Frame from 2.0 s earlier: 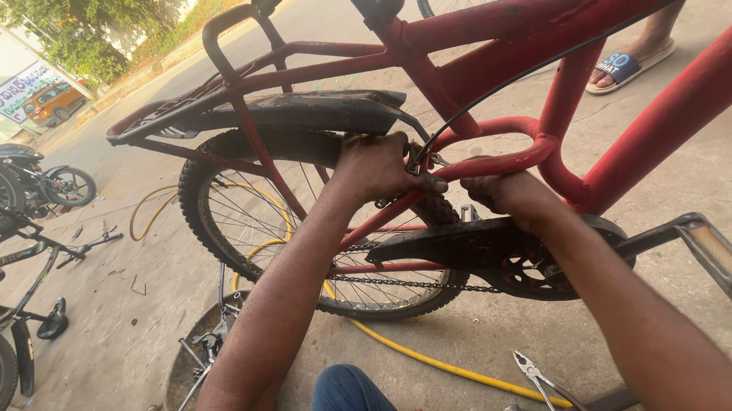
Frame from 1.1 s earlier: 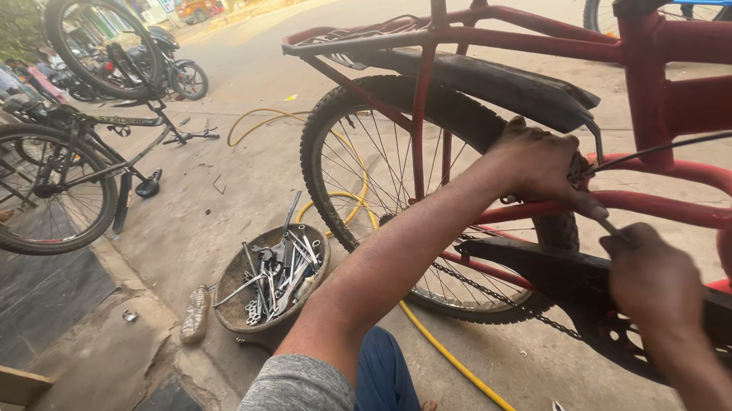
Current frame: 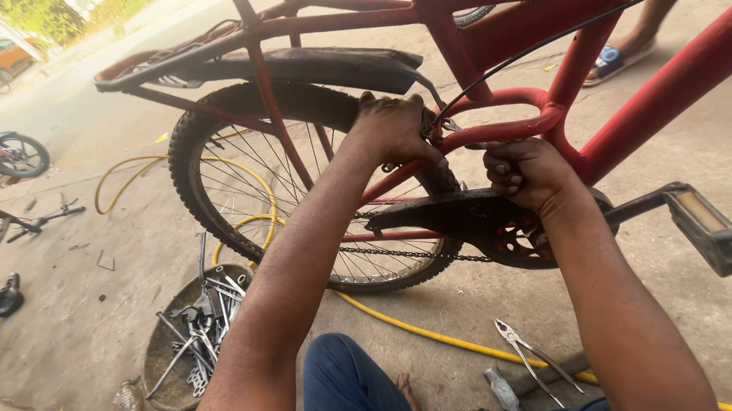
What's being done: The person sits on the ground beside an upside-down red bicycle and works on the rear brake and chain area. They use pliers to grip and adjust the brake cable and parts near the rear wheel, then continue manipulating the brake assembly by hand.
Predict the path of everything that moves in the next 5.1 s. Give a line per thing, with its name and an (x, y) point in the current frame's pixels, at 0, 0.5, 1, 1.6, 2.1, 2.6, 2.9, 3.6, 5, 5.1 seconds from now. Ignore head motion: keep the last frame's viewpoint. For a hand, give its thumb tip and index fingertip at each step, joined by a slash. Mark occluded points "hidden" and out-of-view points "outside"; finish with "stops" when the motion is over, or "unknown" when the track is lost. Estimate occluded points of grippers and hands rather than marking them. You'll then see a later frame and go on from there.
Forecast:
small silver open-end wrench: (478, 145) (474, 147) (475, 148) (472, 147) (463, 150) (464, 151) (468, 154) (465, 151) (476, 147) (474, 147)
left hand: (444, 170)/(412, 124) (443, 176)/(413, 129) (442, 175)/(414, 128) (442, 168)/(412, 140) (447, 169)/(408, 145) (447, 168)/(409, 146) (448, 163)/(410, 137) (448, 164)/(410, 152) (449, 166)/(409, 134) (448, 166)/(408, 134)
right hand: (489, 141)/(477, 145) (487, 132)/(490, 143) (490, 134)/(489, 142) (477, 145)/(475, 152) (467, 158)/(470, 155) (463, 155)/(468, 156) (474, 161)/(472, 172) (474, 161)/(475, 157) (482, 139)/(484, 146) (482, 140)/(485, 146)

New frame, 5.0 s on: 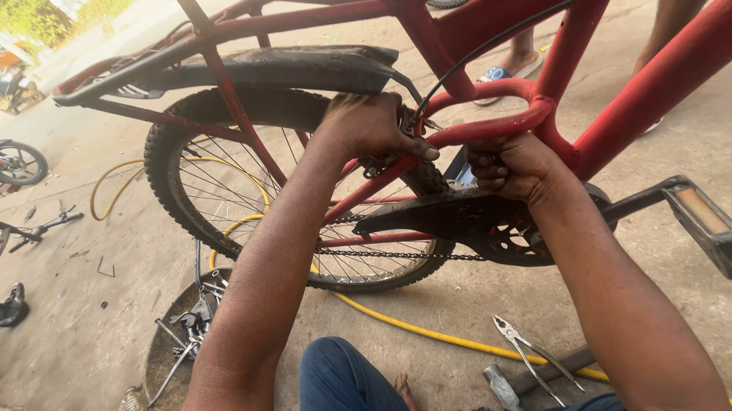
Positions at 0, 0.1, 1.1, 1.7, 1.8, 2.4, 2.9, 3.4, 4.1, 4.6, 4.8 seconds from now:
small silver open-end wrench: (463, 143) (462, 143) (466, 141) (467, 145) (464, 145) (442, 161) hidden hidden (448, 127) hidden hidden
left hand: (434, 166)/(393, 132) (433, 166)/(392, 132) (433, 165)/(390, 130) (433, 165)/(393, 130) (433, 166)/(393, 130) (434, 165)/(389, 123) (432, 167)/(390, 131) (433, 167)/(389, 121) (425, 156)/(408, 122) (426, 155)/(411, 125) (423, 158)/(414, 126)
right hand: (470, 134)/(472, 142) (469, 135)/(473, 141) (474, 144)/(475, 142) (472, 147)/(467, 150) (473, 151)/(462, 153) (440, 172)/(432, 171) (432, 166)/(425, 157) (432, 158)/(432, 150) (452, 139)/(453, 141) (435, 158)/(424, 158) (433, 160)/(422, 156)

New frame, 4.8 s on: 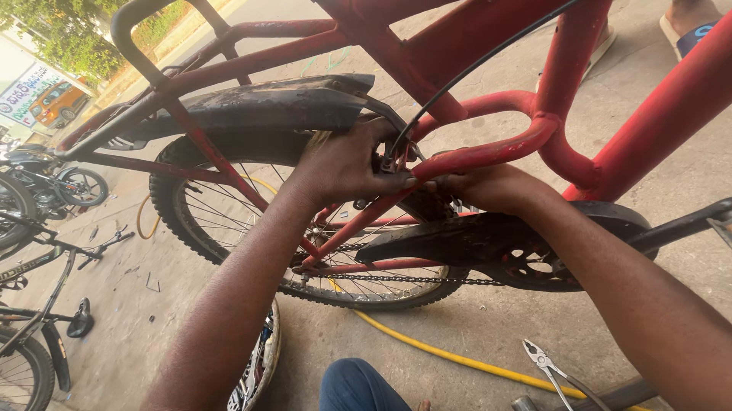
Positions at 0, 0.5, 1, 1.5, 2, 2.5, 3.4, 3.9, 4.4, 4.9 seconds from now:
small silver open-end wrench: hidden hidden hidden hidden hidden (438, 147) (452, 152) (464, 149) (493, 178) (431, 142)
left hand: (415, 187)/(406, 149) (432, 189)/(403, 148) (432, 195)/(401, 156) (427, 195)/(402, 154) (418, 190)/(408, 149) (420, 188)/(400, 156) (417, 190)/(400, 145) (413, 202)/(403, 136) (401, 187)/(404, 132) (402, 182)/(404, 137)
right hand: (435, 181)/(424, 175) (432, 177)/(420, 177) (429, 179)/(430, 191) (432, 182)/(428, 188) (442, 182)/(433, 171) (438, 157)/(431, 141) (445, 167)/(446, 155) (474, 156)/(476, 153) (494, 190)/(495, 157) (432, 157)/(440, 152)

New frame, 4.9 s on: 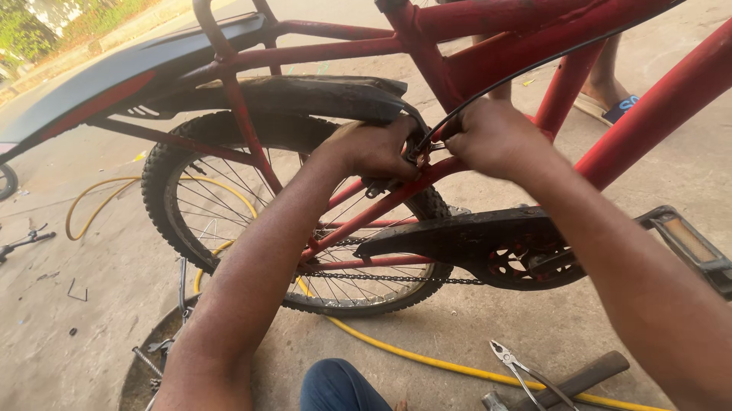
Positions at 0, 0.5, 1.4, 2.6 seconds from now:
small silver open-end wrench: (445, 145) (440, 167) (453, 136) (430, 169)
right hand: (447, 157)/(450, 155) (441, 161)/(442, 153) (465, 121)/(461, 122) (426, 166)/(425, 158)

